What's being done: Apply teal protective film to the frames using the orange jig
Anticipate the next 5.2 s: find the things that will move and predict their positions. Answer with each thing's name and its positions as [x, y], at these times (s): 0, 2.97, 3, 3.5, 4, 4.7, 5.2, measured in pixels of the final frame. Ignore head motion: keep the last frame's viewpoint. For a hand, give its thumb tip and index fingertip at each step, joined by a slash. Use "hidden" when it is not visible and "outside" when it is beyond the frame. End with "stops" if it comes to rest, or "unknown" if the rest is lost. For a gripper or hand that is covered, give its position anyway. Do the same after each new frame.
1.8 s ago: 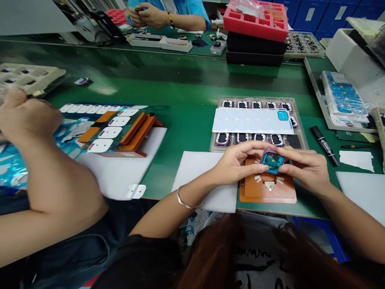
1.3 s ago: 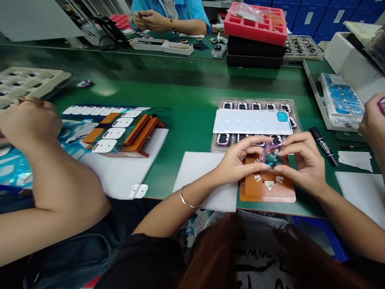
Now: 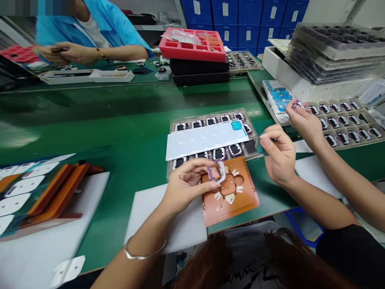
purple and white frame: [217, 173] [209, 158] [200, 165] outside outside [194, 134] [194, 136]
teal protective film: [260, 144] [225, 168] [218, 175] hidden hidden hidden hidden
left hand: [219, 184]/[213, 166] [215, 181]/[221, 180] [212, 182]/[218, 179] outside/[138, 285] outside/[149, 283] [203, 138]/[205, 133] [201, 143]/[203, 137]
right hand: [265, 136]/[262, 139] [234, 172]/[228, 168] [231, 179]/[224, 172] [235, 156]/[233, 146] [243, 136]/[245, 128] [242, 129]/[237, 124] [241, 128]/[233, 124]

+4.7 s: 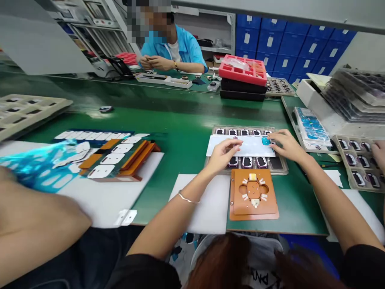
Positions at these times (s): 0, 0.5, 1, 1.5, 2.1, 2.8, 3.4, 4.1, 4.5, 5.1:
purple and white frame: [236, 141] [235, 142] [237, 141] [239, 145] [243, 154] [266, 177] [259, 184] [253, 188] [257, 190] [264, 190]
teal protective film: [266, 141] [267, 140] [269, 130] [256, 182] [248, 188] [251, 189] [247, 185] [251, 186] [254, 188] [262, 188]
left hand: [243, 146]/[243, 142] [238, 149]/[240, 145] [238, 148]/[244, 139] [242, 151]/[243, 135] [244, 156]/[250, 142] [256, 206]/[256, 192] [257, 201]/[249, 175] [255, 200]/[249, 180] [262, 207]/[259, 177] [263, 207]/[262, 175]
right hand: [271, 146]/[266, 140] [270, 145]/[263, 140] [280, 138]/[270, 136] [267, 188]/[258, 188] [252, 205]/[250, 193] [268, 187]/[265, 184] [266, 190]/[261, 184] [261, 198]/[257, 190] [260, 198]/[260, 185] [263, 201]/[266, 179]

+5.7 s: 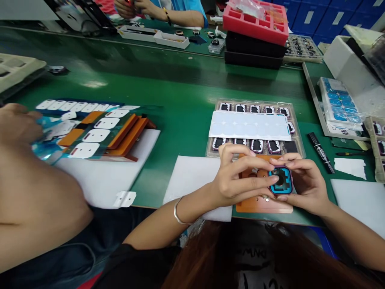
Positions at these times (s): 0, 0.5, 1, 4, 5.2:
purple and white frame: [280, 181] [309, 141] [292, 147] [323, 137] [300, 142]
teal protective film: [280, 181] [305, 141] hidden [327, 135] [301, 143]
left hand: [273, 194]/[277, 183] [250, 143]/[248, 127] [239, 138]/[243, 132] [227, 141]/[228, 141] [237, 138]/[235, 129]
right hand: [278, 193]/[285, 170] [301, 149]/[308, 128] [293, 153]/[290, 141] [340, 128]/[324, 131] [374, 134]/[364, 134]

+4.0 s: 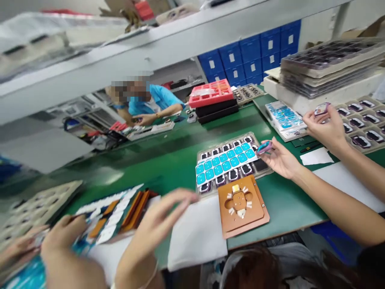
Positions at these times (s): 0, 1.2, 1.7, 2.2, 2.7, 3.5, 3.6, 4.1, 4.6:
purple and white frame: [265, 148] [257, 157] [257, 154] [264, 140] [258, 165] [260, 162] stops
teal protective film: [265, 146] [256, 158] [256, 154] [262, 139] hidden hidden hidden hidden hidden
left hand: [190, 186]/[198, 184] [218, 175]/[216, 168] [218, 176]/[215, 168] [217, 176]/[215, 168] [218, 174]/[216, 169] [210, 171]/[202, 165] [209, 171]/[202, 166] [207, 170]/[202, 167] [207, 169]/[202, 167]
right hand: [267, 139]/[263, 143] [287, 132]/[288, 133] [254, 160]/[259, 154] [266, 146]/[268, 143] [259, 164]/[257, 163] [247, 157]/[247, 151] [247, 158]/[246, 150] [245, 162]/[246, 151] [247, 161]/[244, 149]

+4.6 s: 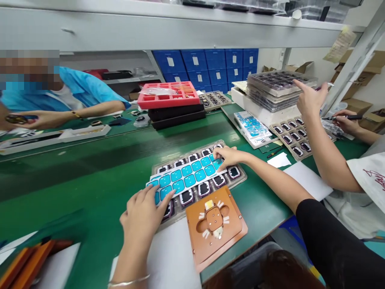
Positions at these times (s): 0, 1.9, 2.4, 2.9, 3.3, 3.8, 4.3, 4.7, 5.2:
sheet of teal films: [187, 177] [184, 180] [181, 183] stops
purple and white frame: [228, 156] [228, 156] [228, 156] [228, 156] [228, 156] [227, 157] [225, 197] [226, 198] [222, 210]
left hand: [170, 187]/[162, 186] [177, 191]/[180, 190] [196, 197]/[200, 194] [199, 208]/[204, 207] [219, 240]/[218, 227] [219, 240]/[218, 227] [219, 242]/[218, 227] [217, 274]/[218, 226] [217, 259]/[212, 228]

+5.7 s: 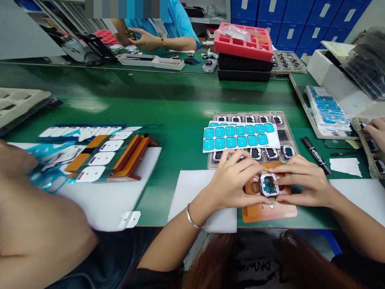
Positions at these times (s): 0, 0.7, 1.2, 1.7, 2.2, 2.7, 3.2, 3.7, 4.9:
teal protective film: [269, 185] [266, 186] [279, 186] [276, 184] [291, 160] hidden hidden hidden hidden
purple and white frame: [269, 185] [269, 186] [279, 187] [277, 185] [292, 161] [277, 132] hidden hidden hidden
left hand: [273, 205]/[265, 173] [275, 204]/[269, 177] [281, 208]/[279, 171] [277, 198]/[265, 186] [273, 191]/[263, 186] [246, 152]/[244, 139] [247, 155]/[248, 148] [247, 155]/[249, 147] [263, 180]/[258, 179]
right hand: [275, 195]/[273, 184] [274, 197]/[273, 185] [279, 205]/[276, 172] [277, 202]/[276, 173] [286, 167]/[290, 146] [277, 132]/[277, 130] [271, 132]/[263, 131] [278, 130]/[265, 131] [278, 194]/[264, 193]

